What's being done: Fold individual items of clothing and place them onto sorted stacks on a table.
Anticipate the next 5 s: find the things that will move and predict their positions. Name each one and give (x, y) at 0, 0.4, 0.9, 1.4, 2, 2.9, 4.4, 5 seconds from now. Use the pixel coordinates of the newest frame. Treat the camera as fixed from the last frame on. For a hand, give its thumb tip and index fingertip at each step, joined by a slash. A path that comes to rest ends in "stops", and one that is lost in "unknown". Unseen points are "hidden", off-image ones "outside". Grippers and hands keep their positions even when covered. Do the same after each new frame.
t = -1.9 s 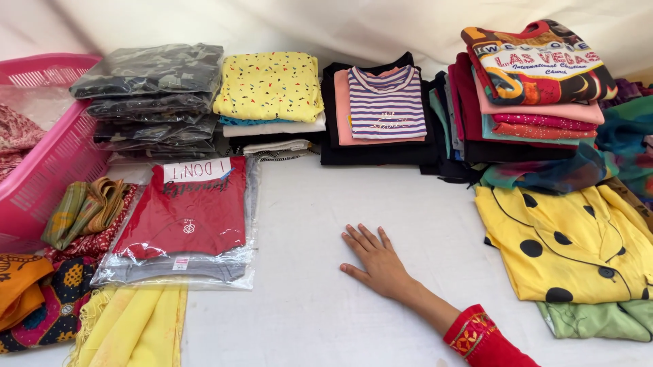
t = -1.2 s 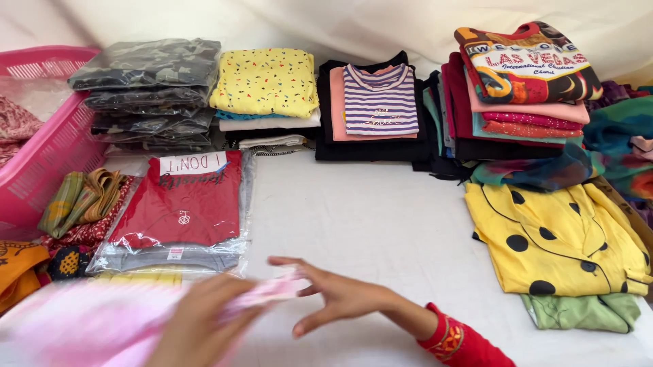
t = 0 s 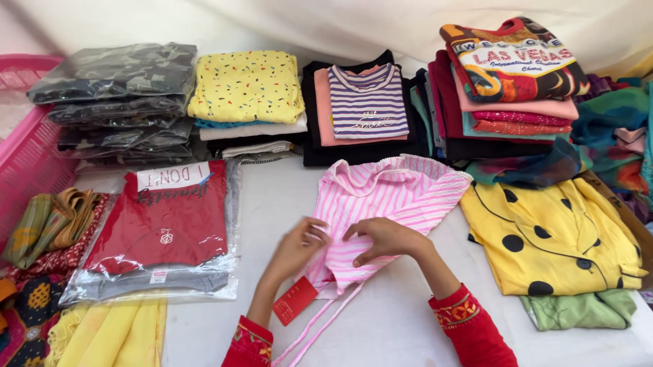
pink and white striped top: (383, 209) (375, 214) (354, 227) (356, 230) (355, 220) (246, 324) (456, 328) (319, 230)
left hand: (329, 250)/(326, 236) (319, 264)/(308, 260) (278, 218)/(265, 211) (353, 307)/(344, 280) (348, 283)/(348, 270) (122, 315)/(113, 302) (271, 348)/(284, 329) (285, 262)/(271, 248)
right hand: (362, 264)/(349, 239) (392, 247)/(374, 210) (396, 282)/(384, 262) (415, 256)/(427, 237) (444, 219)/(452, 212) outside (632, 281)/(598, 287) (389, 239)/(399, 209)

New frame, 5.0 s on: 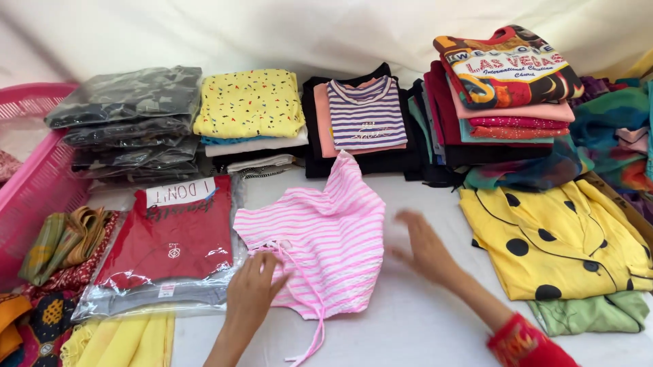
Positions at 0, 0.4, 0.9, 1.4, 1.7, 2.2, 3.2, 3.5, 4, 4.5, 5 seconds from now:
pink and white striped top: (321, 243) (294, 239) (272, 229) (273, 231) (275, 231) (301, 235) (321, 234) (322, 236) (323, 234) (319, 234) (308, 246)
left hand: (288, 276)/(274, 263) (269, 304)/(263, 293) (265, 305)/(258, 290) (266, 306)/(259, 295) (268, 306)/(261, 295) (275, 300)/(271, 286) (261, 294)/(261, 282) (262, 296)/(262, 283) (266, 295)/(266, 284) (270, 303)/(266, 289) (310, 246)/(298, 246)
right hand: (391, 249)/(400, 218) (349, 319)/(354, 270) (296, 293)/(279, 263) (262, 260)/(233, 244) (249, 282)/(218, 288) (356, 238)/(337, 230) (402, 256)/(408, 245) (403, 256)/(410, 246) (393, 219)/(387, 216) (382, 222)/(389, 213) (345, 257)/(333, 250)

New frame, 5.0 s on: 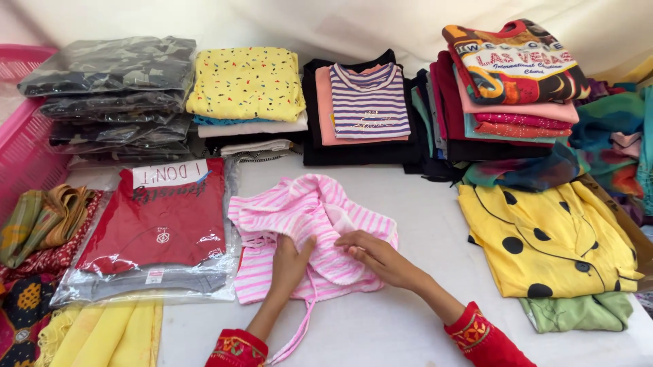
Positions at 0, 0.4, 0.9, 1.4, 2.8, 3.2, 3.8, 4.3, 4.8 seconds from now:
pink and white striped top: (311, 236) (313, 235) (324, 234) (317, 225) (334, 228) (329, 220) (257, 192) (325, 240) (345, 244)
left hand: (312, 236)/(298, 235) (314, 237)/(299, 227) (316, 237)/(302, 224) (369, 208)/(348, 186) (304, 293)/(276, 258) (253, 251)/(245, 239) (340, 255)/(346, 230) (438, 289)/(446, 277) (437, 300)/(444, 279)
right hand: (351, 250)/(338, 242) (359, 234)/(365, 231) (387, 212)/(391, 205) (366, 243)/(380, 195) (349, 222)/(341, 210) (351, 202)/(344, 191) (407, 138)/(406, 131) (437, 210)/(432, 202) (441, 209)/(428, 193)

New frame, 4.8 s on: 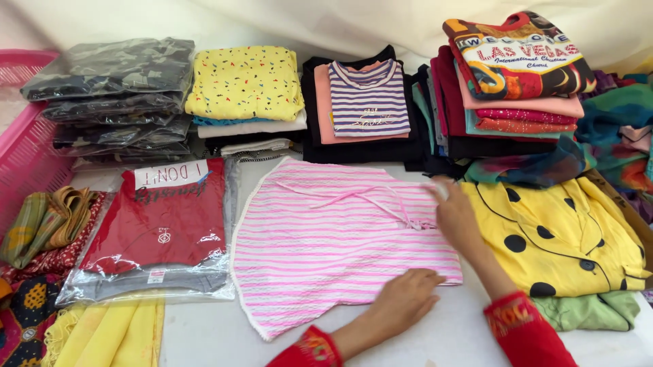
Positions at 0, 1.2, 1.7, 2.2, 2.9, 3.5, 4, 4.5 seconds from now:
pink and white striped top: (342, 243) (340, 219) (342, 217) (344, 219) (345, 217) (343, 219) stops
left hand: (432, 298)/(439, 277) (279, 243)/(263, 211) (286, 243)/(273, 215) (323, 282)/(323, 241) (302, 276)/(301, 238) (303, 276)/(304, 236) (310, 267)/(313, 237) (311, 268)/(313, 237)
right hand: (438, 207)/(424, 191) (405, 256)/(407, 253) (425, 247)/(429, 227) (380, 278)/(378, 237) (448, 257)/(443, 243) (454, 253)/(455, 254) (381, 278)/(375, 243) (383, 230)/(383, 206)

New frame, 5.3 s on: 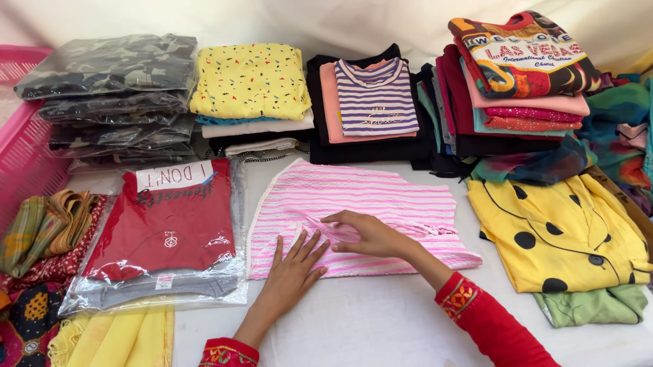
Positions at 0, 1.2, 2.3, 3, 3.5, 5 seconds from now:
pink and white striped top: (354, 219) (365, 231) (357, 232) (354, 231) (356, 226) (367, 225)
left hand: (327, 271)/(326, 241) (294, 189)/(299, 183) (335, 242)/(330, 232) (365, 247)/(357, 217) (308, 244)/(289, 210) (310, 212)/(307, 208)
right hand: (335, 244)/(326, 219) (418, 199)/(421, 190) (459, 250)/(454, 232) (433, 245)/(444, 210) (430, 246)/(435, 215) unknown

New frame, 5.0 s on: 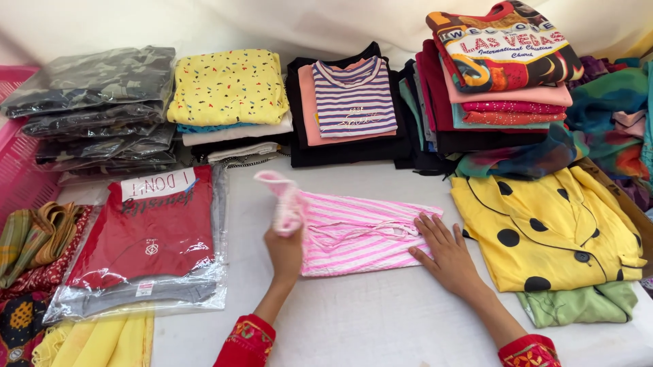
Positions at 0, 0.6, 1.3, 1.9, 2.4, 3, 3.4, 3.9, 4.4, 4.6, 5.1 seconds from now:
pink and white striped top: (352, 232) (354, 233) (333, 232) (334, 232) (351, 232) (369, 237) (371, 235) (375, 233) (337, 238) stops
left hand: (294, 221)/(292, 217) (331, 228)/(280, 198) (250, 249)/(199, 253) (258, 233)/(254, 233) (282, 212)/(277, 207) (346, 246)/(338, 207) (369, 256)/(356, 221) (362, 248)/(358, 222) (363, 261)/(361, 246) (363, 262)/(361, 249) (357, 293)/(359, 279)

